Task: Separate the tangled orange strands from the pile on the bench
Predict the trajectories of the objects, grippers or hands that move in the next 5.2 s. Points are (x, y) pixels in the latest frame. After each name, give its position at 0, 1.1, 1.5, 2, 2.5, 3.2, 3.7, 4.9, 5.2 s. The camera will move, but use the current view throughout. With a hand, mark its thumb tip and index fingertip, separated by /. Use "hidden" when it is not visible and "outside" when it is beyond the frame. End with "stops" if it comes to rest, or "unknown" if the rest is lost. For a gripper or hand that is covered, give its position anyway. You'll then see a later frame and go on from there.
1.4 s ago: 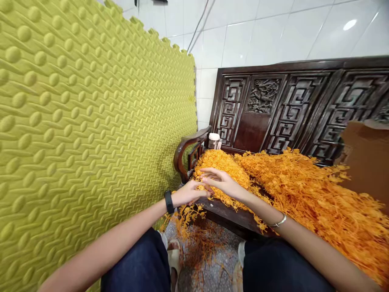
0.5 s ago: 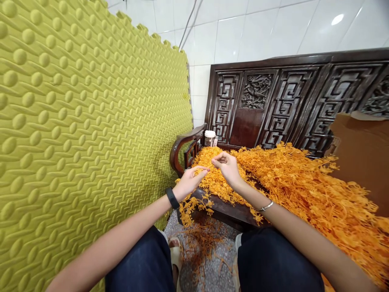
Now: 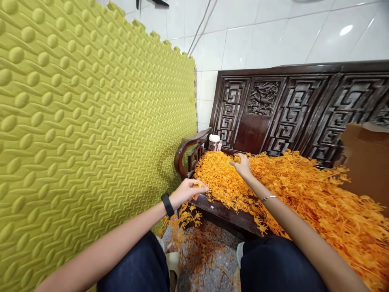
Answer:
orange branching plastic strand: (184, 217) (187, 217) (192, 216) (194, 210) (193, 220) (195, 218) (185, 210) (180, 210) (184, 216)
left hand: (209, 189)/(209, 192) (210, 202)/(204, 201) (211, 186)/(212, 193) (209, 170)/(212, 177) (195, 173)/(206, 179) (201, 177)/(204, 171) (205, 180)/(205, 186) (195, 181)/(201, 183) (205, 189)/(206, 195)
right hand: (230, 162)/(233, 157) (203, 194)/(199, 191) (211, 179)/(211, 180) (207, 168)/(211, 168) (239, 161)/(241, 159) (201, 182)/(205, 182) (207, 178)/(211, 180) (222, 173)/(224, 170) (206, 184)/(201, 176)

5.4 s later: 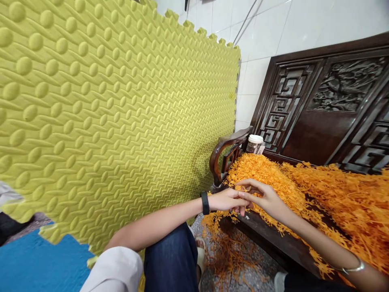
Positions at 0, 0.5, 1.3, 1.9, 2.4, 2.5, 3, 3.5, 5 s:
orange branching plastic strand: (219, 217) (215, 212) (229, 214) (224, 210) (229, 222) (227, 218) (218, 221) (227, 211) (224, 220)
left hand: (253, 204)/(252, 211) (248, 190)/(250, 198) (236, 171)/(238, 163) (251, 191)/(253, 188) (252, 185)/(251, 189) (253, 190)/(252, 193) (232, 178)/(234, 185) (227, 172)/(237, 175) (244, 187)/(246, 194)
right hand: (240, 193)/(236, 188) (252, 182)/(253, 182) (243, 194)/(242, 189) (251, 191)/(250, 189) (256, 186)/(261, 188) (256, 191)/(263, 191) (289, 181)/(297, 184) (277, 175)/(275, 169) (252, 183)/(258, 194)

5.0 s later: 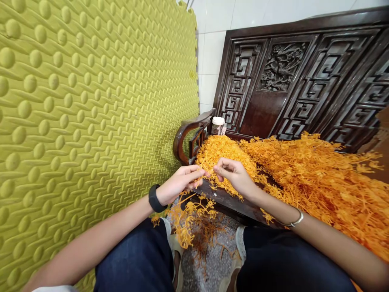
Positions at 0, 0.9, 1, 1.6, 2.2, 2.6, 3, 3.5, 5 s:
orange branching plastic strand: (188, 213) (184, 204) (188, 201) (186, 204) (181, 200) (182, 209) (184, 208) (198, 199) (200, 202)
left hand: (206, 171)/(209, 178) (191, 174)/(198, 166) (196, 175)/(200, 165) (205, 197)/(213, 175) (205, 181)/(207, 188) (196, 179)/(201, 180) (188, 166)/(196, 162) (196, 171)/(194, 148) (204, 183)/(199, 184)
right hand: (213, 166)/(220, 175) (231, 157)/(239, 144) (223, 164)/(227, 148) (205, 189)/(196, 187) (213, 171)/(215, 171) (250, 148)/(254, 149) (239, 153)/(238, 152) (214, 172)/(210, 164) (200, 183)/(202, 177)

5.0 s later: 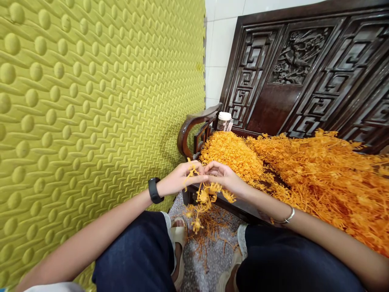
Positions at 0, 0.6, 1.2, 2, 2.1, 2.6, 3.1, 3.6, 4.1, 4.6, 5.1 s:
orange branching plastic strand: (204, 197) (184, 200) (180, 204) (186, 223) (182, 222) (172, 223) (192, 193) (198, 199) (199, 199) (189, 224) (182, 231)
left hand: (208, 179)/(202, 180) (206, 176)/(193, 175) (204, 183)/(205, 183) (210, 196)/(216, 201) (211, 200)/(217, 206) (203, 206)/(218, 213) (202, 165)/(206, 164) (205, 167)/(205, 166) (211, 182)/(203, 182) (214, 190)/(213, 190) (211, 212)/(229, 197)
right hand: (204, 178)/(206, 173) (209, 177)/(208, 175) (206, 183)/(205, 178) (216, 193)/(219, 194) (218, 197)/(220, 199) (219, 205)/(219, 208) (233, 152)/(233, 150) (226, 162)/(222, 153) (206, 190)/(210, 190) (215, 183)/(220, 192) (232, 179)/(237, 192)

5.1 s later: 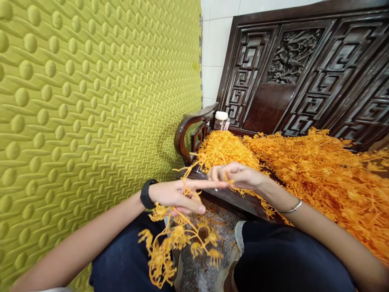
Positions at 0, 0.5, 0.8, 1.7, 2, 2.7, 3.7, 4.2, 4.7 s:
orange branching plastic strand: (179, 230) (202, 192) (204, 179) (195, 200) (186, 200) (186, 191) (191, 183) (190, 188) (193, 195)
left hand: (208, 210)/(226, 195) (203, 177)/(208, 161) (202, 181)/(204, 154) (211, 190)/(209, 172) (207, 193)/(205, 176) (198, 182)/(200, 166) (201, 175)/(202, 153) (204, 186)/(205, 155) (203, 196)/(216, 162)
right hand: (228, 178)/(233, 190) (233, 150)/(237, 144) (225, 158)/(220, 160) (202, 182)/(200, 181) (204, 186)/(205, 185) (228, 156)/(227, 156) (205, 183)/(203, 179) (205, 178)/(207, 179) (211, 192)/(210, 192)

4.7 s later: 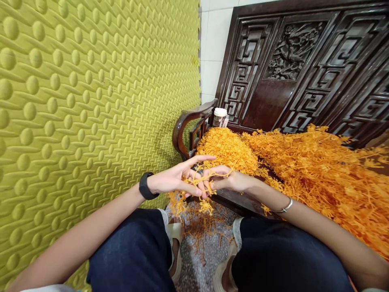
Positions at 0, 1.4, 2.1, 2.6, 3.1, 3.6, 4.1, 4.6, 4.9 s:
orange branching plastic strand: (191, 193) (188, 180) (187, 180) (187, 185) (187, 195) (191, 201) (194, 205) (192, 180) (196, 175)
left hand: (202, 194)/(215, 159) (198, 175)/(198, 150) (202, 181)/(201, 161) (204, 182)/(205, 162) (201, 183)/(208, 159) (204, 185)/(212, 154) (201, 184)/(211, 151) (203, 163)/(206, 143) (197, 162)/(200, 139)
right hand: (210, 190)/(208, 189) (218, 160)/(218, 152) (202, 179)/(200, 178) (204, 176)/(207, 180) (206, 180)/(209, 188) (215, 184)/(219, 192) (235, 184)/(236, 193) (228, 149)/(227, 149) (235, 150)/(240, 147)

